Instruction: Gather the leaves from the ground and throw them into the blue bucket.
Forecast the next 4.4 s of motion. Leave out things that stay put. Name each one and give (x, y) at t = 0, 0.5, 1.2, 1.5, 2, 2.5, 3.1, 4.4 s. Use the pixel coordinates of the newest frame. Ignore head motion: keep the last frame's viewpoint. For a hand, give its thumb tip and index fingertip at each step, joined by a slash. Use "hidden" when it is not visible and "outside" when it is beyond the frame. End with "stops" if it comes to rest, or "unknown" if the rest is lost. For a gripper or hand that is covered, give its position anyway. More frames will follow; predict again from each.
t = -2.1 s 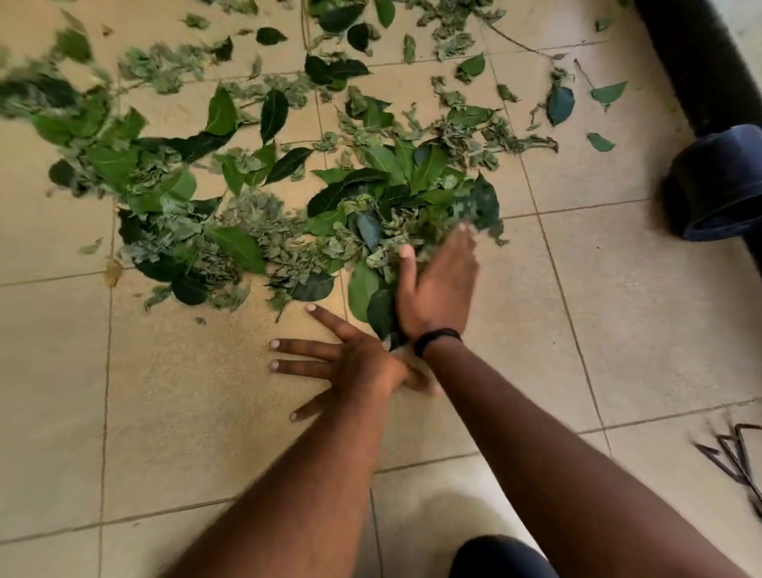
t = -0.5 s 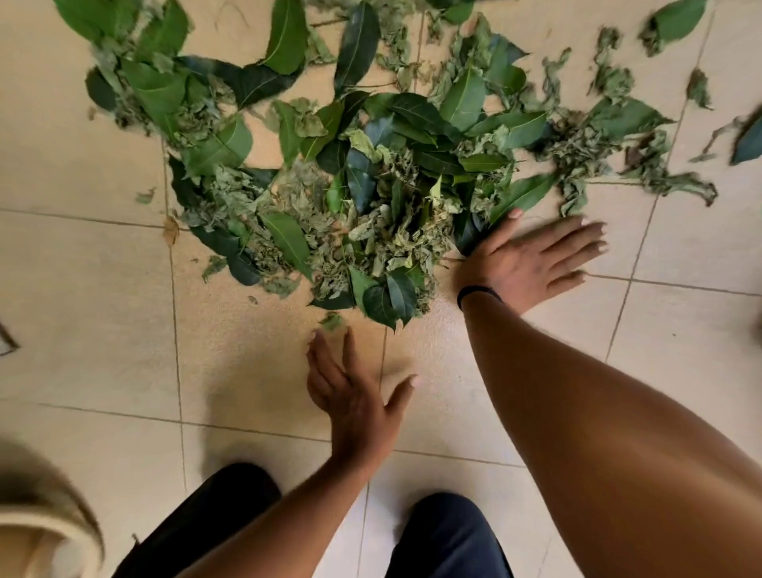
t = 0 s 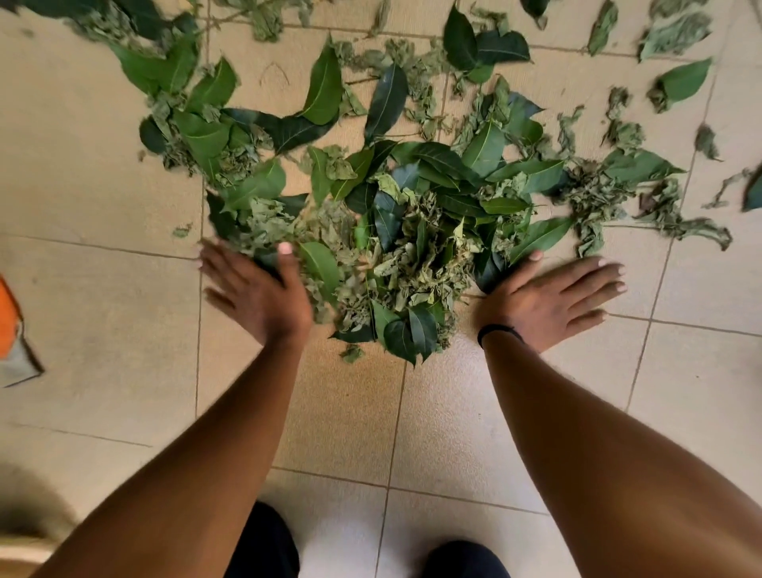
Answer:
pile of green and dried leaves: (381, 232) (409, 230) (403, 233) (402, 220) (411, 220) (407, 214) (407, 214) (404, 225)
left hand: (293, 239)/(227, 234) (242, 220)/(180, 225) (201, 155)/(146, 159) (295, 150)/(259, 118) (316, 222)/(276, 186) (306, 307)/(258, 269) (303, 310)/(257, 272) (290, 315)/(253, 278)

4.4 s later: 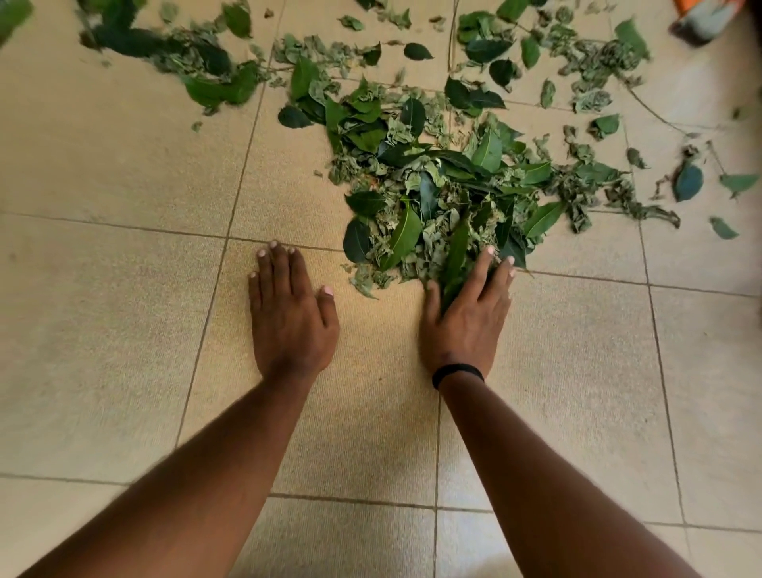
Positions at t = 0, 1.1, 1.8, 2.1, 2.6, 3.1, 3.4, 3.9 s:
pile of green and dried leaves: (435, 197) (452, 171) (454, 171) (456, 166) (458, 171) (450, 168) (444, 167) (444, 167)
left hand: (320, 288)/(284, 252) (325, 290)/(286, 252) (319, 291)/(284, 252) (322, 292)/(283, 252) (339, 289)/(305, 249) (341, 288)/(308, 249) (345, 287)/(306, 250) (449, 279)/(345, 247)
right hand: (438, 283)/(496, 251) (326, 305)/(314, 258) (324, 193)/(319, 168) (336, 320)/(326, 280) (488, 323)/(521, 303) (491, 243)/(551, 224) (512, 266)/(568, 264) (507, 271)/(563, 267)

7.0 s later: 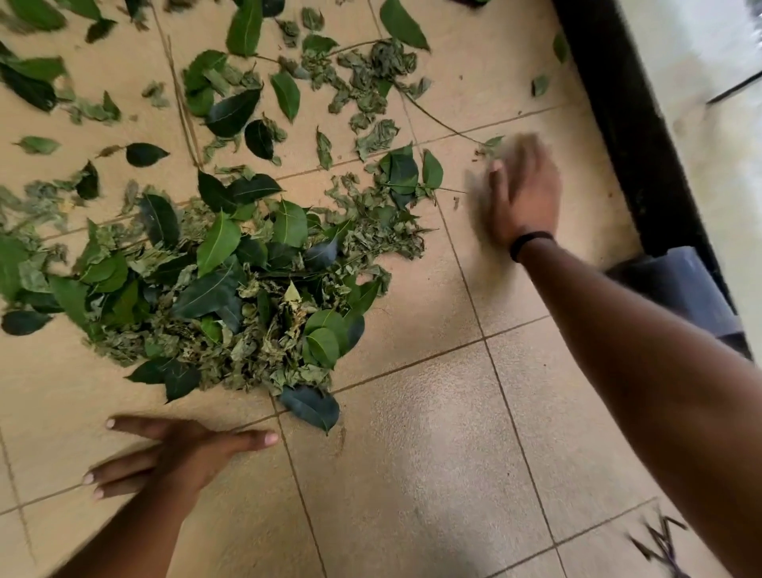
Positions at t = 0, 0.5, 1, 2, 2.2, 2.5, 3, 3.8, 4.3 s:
pile of green and dried leaves: (232, 298) (232, 298) (232, 298) (253, 291) (248, 287) (240, 290) (240, 290) (240, 290) (232, 285)

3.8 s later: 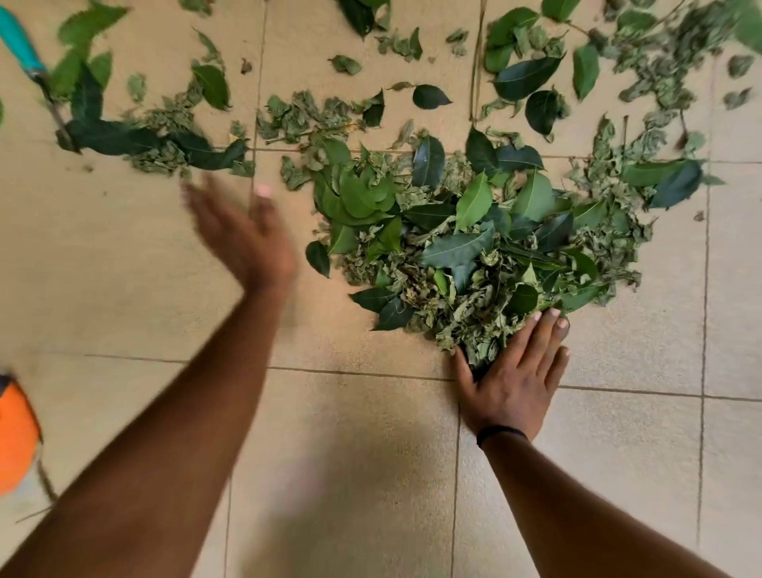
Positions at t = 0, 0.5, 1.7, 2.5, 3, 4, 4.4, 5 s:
pile of green and dried leaves: (470, 250) (473, 246) (459, 243) (459, 243) (459, 243) (481, 464) hidden hidden
bunch of green and dried leaves: hidden hidden hidden hidden hidden (515, 317) (505, 281) outside
left hand: (246, 183)/(193, 179) (383, 235)/(338, 199) (396, 308)/(337, 267) (389, 306)/(335, 267) (387, 305)/(330, 267) (387, 305)/(334, 266) (389, 306)/(328, 264) (352, 291)/(322, 262)
right hand: (461, 343)/(544, 316) (463, 343)/(543, 317) (463, 339)/(544, 315) (461, 330)/(536, 294) (485, 323)/(530, 290) (475, 323)/(533, 287) (515, 277)/(504, 254) outside

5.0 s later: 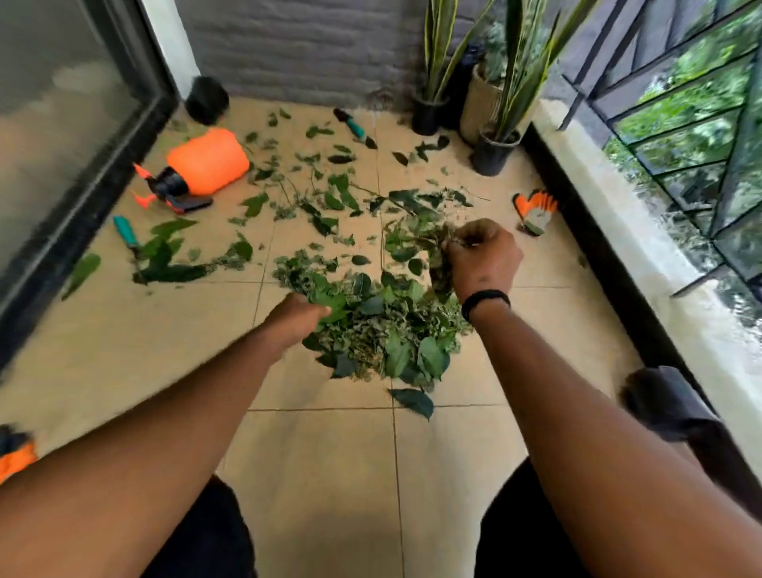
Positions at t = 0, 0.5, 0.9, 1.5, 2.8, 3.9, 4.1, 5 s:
bunch of green and dried leaves: (435, 248) (415, 256) (405, 252) (368, 257) (359, 295) (370, 283) (385, 279) (467, 260)
left hand: (329, 304)/(312, 303) (337, 289)/(334, 277) (337, 245)/(331, 234) (343, 214)/(380, 229) (359, 274)/(364, 269) (362, 264)/(375, 266) (376, 258)/(387, 261) (438, 233)/(457, 222)
right hand: (452, 241)/(450, 232) (432, 252)/(431, 242) (421, 254)/(430, 245) (389, 247)/(400, 245) (409, 341)/(419, 321) (449, 234)/(459, 230) (425, 249)/(425, 247) (491, 231)/(497, 189)

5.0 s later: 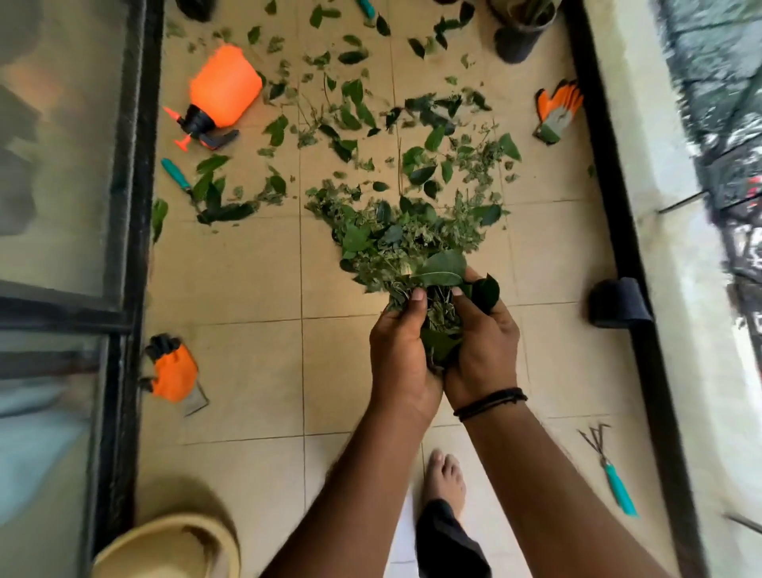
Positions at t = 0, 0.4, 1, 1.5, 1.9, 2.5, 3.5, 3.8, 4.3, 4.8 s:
bunch of green and dried leaves: (441, 310) hidden hidden hidden hidden hidden outside outside outside outside

